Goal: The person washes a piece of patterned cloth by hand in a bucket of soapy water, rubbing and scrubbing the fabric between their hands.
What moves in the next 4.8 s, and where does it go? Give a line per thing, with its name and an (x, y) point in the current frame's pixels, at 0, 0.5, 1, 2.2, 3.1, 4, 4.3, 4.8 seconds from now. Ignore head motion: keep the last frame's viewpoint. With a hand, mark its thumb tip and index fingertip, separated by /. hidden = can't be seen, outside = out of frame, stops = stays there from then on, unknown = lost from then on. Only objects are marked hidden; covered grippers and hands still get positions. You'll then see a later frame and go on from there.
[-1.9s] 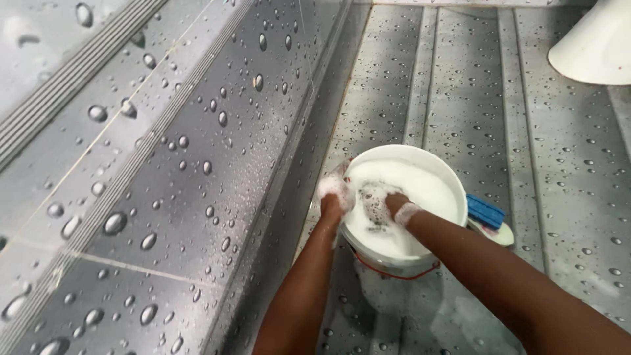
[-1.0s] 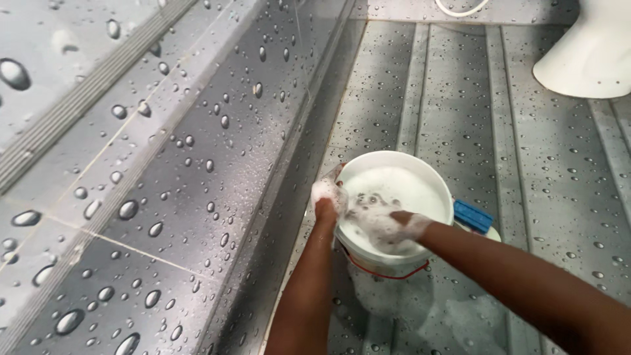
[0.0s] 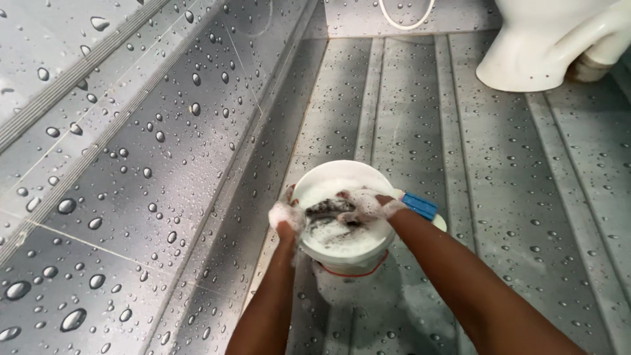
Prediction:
dark patterned cloth: (333, 217) (411, 225) (429, 228) (430, 211) (426, 230) (423, 231) (429, 230) (428, 223)
white bucket with red handle: (345, 219) (418, 234) (435, 236) (435, 236) (435, 236) (445, 231) (444, 231) (436, 239)
left hand: (296, 207)/(294, 185) (376, 227)/(375, 208) (414, 217)/(424, 204) (403, 186)/(411, 174) (410, 229)/(417, 224) (392, 223)/(396, 218) (394, 220)/(397, 215) (389, 200)/(392, 192)
right hand: (338, 220)/(338, 206) (402, 222)/(403, 211) (432, 213)/(439, 199) (438, 172)/(445, 162) (425, 238)/(431, 231) (426, 218)/(432, 214) (423, 221)/(430, 216) (431, 183)/(440, 179)

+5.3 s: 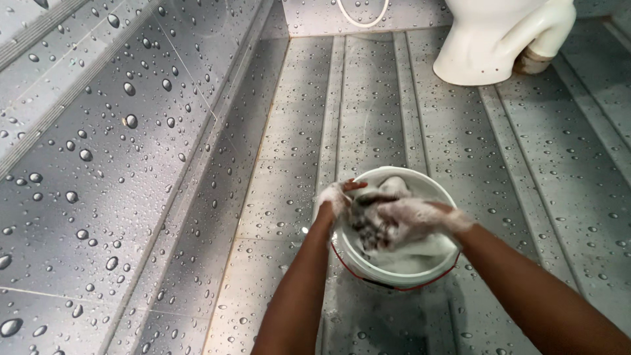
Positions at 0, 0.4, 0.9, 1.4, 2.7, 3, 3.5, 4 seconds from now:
dark patterned cloth: (380, 219) (388, 211) (385, 216) (379, 220) (397, 213) (406, 210) (396, 228) (400, 213)
left hand: (350, 204)/(367, 187) (350, 204)/(361, 190) (350, 206)/(355, 191) (348, 190)/(352, 185) (350, 210)/(357, 190) (349, 212)/(355, 189) (348, 209)/(358, 189) (346, 206)/(354, 191)
right hand: (375, 211)/(367, 211) (360, 239)/(359, 232) (367, 224)/(369, 217) (377, 212)/(379, 210) (363, 228)/(366, 210) (367, 224)/(372, 202) (378, 246)/(364, 214) (353, 230)/(354, 206)

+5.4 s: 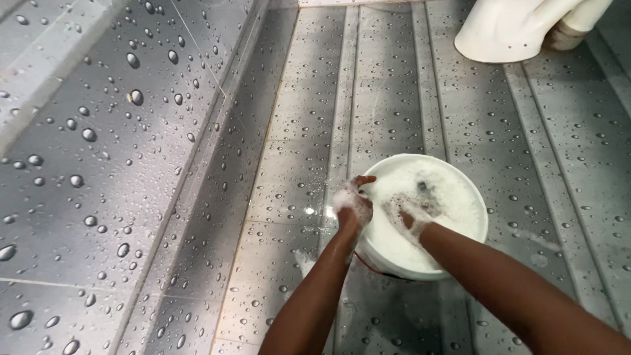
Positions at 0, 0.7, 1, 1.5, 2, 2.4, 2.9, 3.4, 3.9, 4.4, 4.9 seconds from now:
dark patterned cloth: (419, 200) (411, 192) (402, 205) (404, 210) (388, 194) (403, 193) (400, 194) (396, 211) (393, 204) stops
white bucket with red handle: (419, 217) (417, 216) (408, 219) (417, 222) (407, 222) stops
left hand: (361, 202)/(372, 182) (423, 184)/(413, 167) (426, 195)/(416, 179) (389, 197)/(382, 183) (412, 204)/(405, 191) (401, 217)/(395, 206) (404, 204)/(399, 195) (376, 224)/(373, 219) (407, 222)/(405, 218) (391, 226)/(389, 225) (400, 228)/(398, 229)
right hand: (376, 216)/(383, 206) (436, 160)/(432, 163) (426, 164)/(424, 166) (434, 165)/(431, 166) (430, 168)/(428, 169) (429, 168)/(426, 169) stops

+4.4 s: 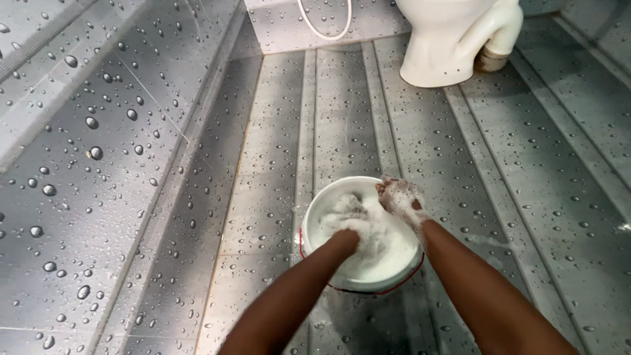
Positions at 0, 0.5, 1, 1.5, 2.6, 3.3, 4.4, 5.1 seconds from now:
dark patterned cloth: (353, 217) (355, 219) (364, 222) (356, 215) (354, 205) (358, 235) (358, 231) hidden
left hand: (357, 244)/(356, 242) (367, 245)/(366, 245) (345, 233)/(347, 234) (341, 239)/(341, 237) (344, 191)/(349, 181) (347, 247)/(346, 231) (347, 246)/(343, 220) (335, 213)/(322, 195)
right hand: (377, 181)/(378, 181) (375, 183)/(377, 182) (370, 198)/(370, 201) (368, 200)/(367, 209) unknown

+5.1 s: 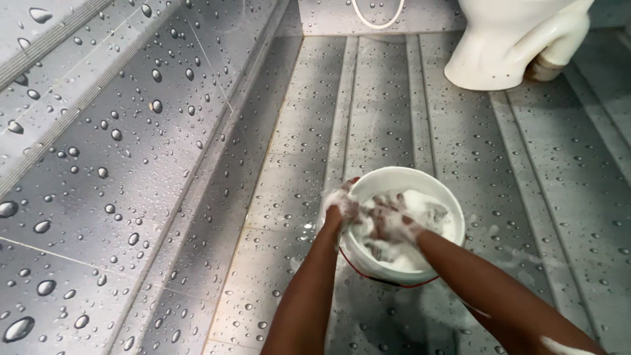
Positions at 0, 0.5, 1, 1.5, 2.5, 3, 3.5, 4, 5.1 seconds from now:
left hand: (370, 202)/(357, 183) (357, 199)/(350, 182) (355, 198)/(353, 181) (353, 203)/(352, 188) (347, 206)/(350, 193) (349, 206)/(352, 193) (344, 207)/(347, 194) (345, 203)/(348, 191) (345, 201)/(348, 188)

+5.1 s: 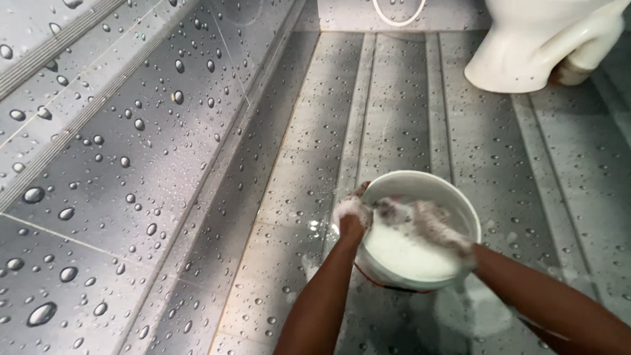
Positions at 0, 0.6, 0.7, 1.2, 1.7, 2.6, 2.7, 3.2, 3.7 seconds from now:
dark patterned cloth: hidden hidden hidden (410, 214) (410, 231) (415, 228) (414, 228) (410, 203) (405, 213)

